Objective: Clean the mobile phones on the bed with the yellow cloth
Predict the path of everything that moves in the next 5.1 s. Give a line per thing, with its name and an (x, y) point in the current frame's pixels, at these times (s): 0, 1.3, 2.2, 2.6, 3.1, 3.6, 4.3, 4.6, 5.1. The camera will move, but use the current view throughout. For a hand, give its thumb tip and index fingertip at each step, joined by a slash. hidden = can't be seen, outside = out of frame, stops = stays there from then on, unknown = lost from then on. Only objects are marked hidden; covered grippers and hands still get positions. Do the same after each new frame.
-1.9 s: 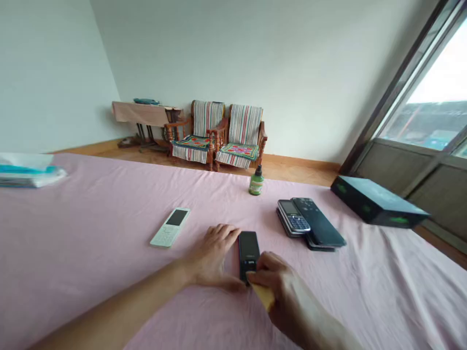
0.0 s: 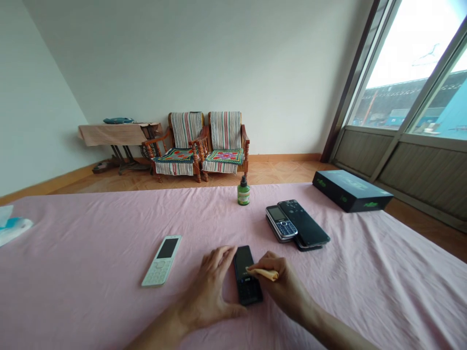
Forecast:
black keypad phone: (247, 274) (236, 256) (236, 254) (236, 258) (237, 254) (232, 253) (235, 251) (234, 252) (236, 258)
yellow cloth: (264, 273) (254, 246) (240, 289) (250, 249) (254, 242) stops
left hand: (243, 318)/(239, 250) (232, 275)/(242, 258) (234, 274)/(242, 270) (231, 275)/(242, 260) (231, 275)/(240, 270) (229, 268)/(231, 242) (227, 268)/(234, 249) (229, 268)/(236, 256) (228, 278)/(242, 260)
right hand: (253, 273)/(246, 275) (254, 245)/(238, 236) (240, 290)/(222, 270) (252, 248)/(238, 235) (255, 243)/(251, 251) (257, 246)/(250, 251) (256, 246)/(249, 249) (256, 241)/(249, 247) (253, 238)/(243, 229)

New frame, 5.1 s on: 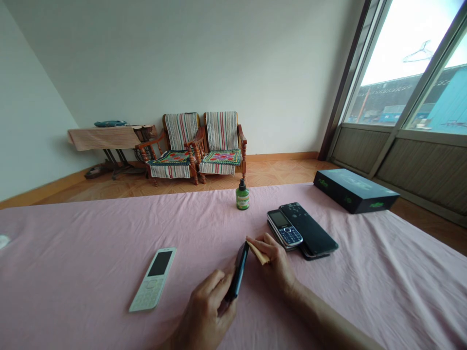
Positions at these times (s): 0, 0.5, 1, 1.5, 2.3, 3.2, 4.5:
black keypad phone: (238, 272) (236, 264) (234, 271) (233, 269) (235, 264) (228, 271) (233, 272)
yellow cloth: (259, 254) (245, 304) (247, 283) (257, 268) (242, 305) (261, 302) (259, 292)
left hand: (229, 297)/(244, 276) (228, 288)/(242, 279) (228, 290)/(241, 272) (228, 287)/(240, 267) (232, 285)/(240, 275) (223, 282)/(228, 268) (228, 290)/(237, 279)
right hand: (255, 249)/(244, 238) (242, 304)/(223, 275) (248, 281)/(230, 258) (258, 264)/(242, 244) (238, 296)/(221, 277) (254, 293)/(241, 265) (256, 282)/(242, 263)

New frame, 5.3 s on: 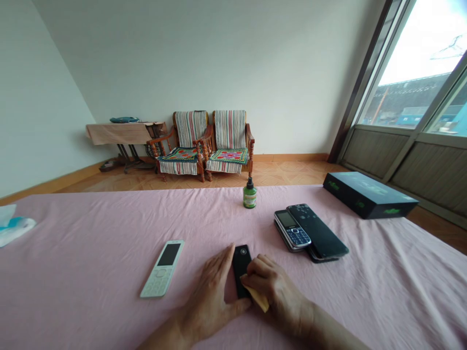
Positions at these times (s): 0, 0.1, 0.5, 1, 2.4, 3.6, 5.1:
black keypad phone: (242, 269) (241, 271) (241, 273) (242, 280) (246, 274) (245, 275) (241, 278)
yellow cloth: (257, 296) (253, 287) (251, 286) (243, 265) (252, 268) (253, 265) (244, 266)
left hand: (245, 301)/(235, 247) (244, 300)/(235, 247) (247, 302)/(234, 242) (247, 311)/(230, 238) (244, 309)/(236, 245) (243, 309)/(238, 247) (244, 309)/(232, 241)
right hand: (248, 292)/(243, 293) (246, 281)/(242, 284) (246, 282)/(241, 283) (238, 260)/(232, 263) (254, 263)/(239, 261) (256, 261)/(242, 259) (249, 262)/(236, 262)

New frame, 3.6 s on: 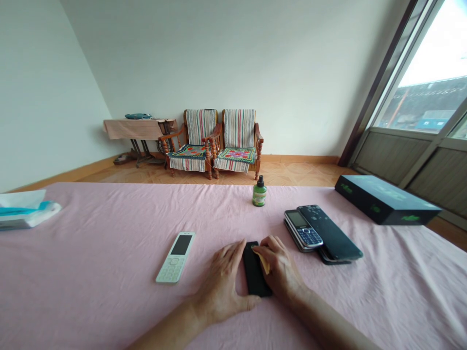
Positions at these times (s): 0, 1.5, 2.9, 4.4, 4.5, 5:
yellow cloth: (263, 261) (254, 261) (253, 259) (254, 261) (253, 261) (257, 265)
left hand: (252, 301)/(248, 242) (253, 301)/(243, 235) (253, 301)/(238, 230) (255, 309)/(244, 235) stops
right hand: (266, 257)/(252, 254) (259, 257)/(246, 256) (252, 251)/(247, 257) (252, 257)/(247, 259) (252, 257)/(247, 261) (257, 258)/(248, 260)

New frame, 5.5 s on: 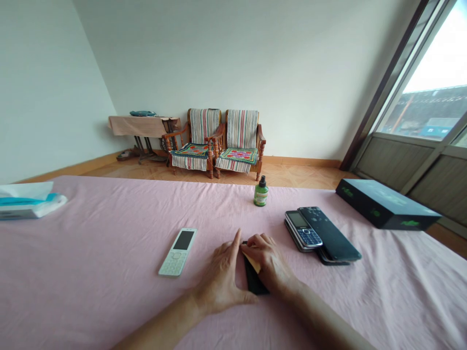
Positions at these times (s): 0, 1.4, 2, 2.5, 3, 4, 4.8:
black keypad phone: (252, 270) (258, 266) (257, 267) (257, 266) (258, 269) (246, 248) (252, 245)
yellow cloth: (253, 262) (290, 312) (287, 303) (282, 294) (262, 260) (273, 262) (314, 299)
left hand: (254, 307)/(241, 229) (255, 310)/(252, 244) (259, 307)/(251, 244) (258, 304)/(251, 245) (256, 304)/(252, 245) (239, 267)/(247, 241) (250, 246)/(249, 240)
right hand: (247, 258)/(243, 261) (274, 298)/(265, 306) (276, 291)/(262, 290) (275, 284)/(263, 288) (264, 255)/(254, 262) (258, 259)/(257, 269) (300, 291)/(293, 302)

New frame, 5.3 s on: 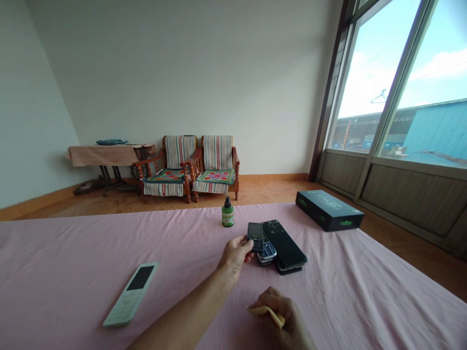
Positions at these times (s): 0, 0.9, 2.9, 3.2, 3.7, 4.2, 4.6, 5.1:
yellow cloth: (269, 313) (266, 315) hidden hidden (265, 320) (266, 322) (261, 313) (209, 272)
white keypad phone: (131, 294) (131, 294) (131, 294) (131, 294) (135, 291) (172, 285) (192, 293) (198, 295)
left hand: (255, 238)/(254, 240) (265, 261)/(256, 245) (250, 237)/(267, 233) (243, 242)/(262, 221) (145, 288)/(145, 256) (172, 297)/(179, 260) (192, 321)/(196, 257) (194, 335)/(201, 264)

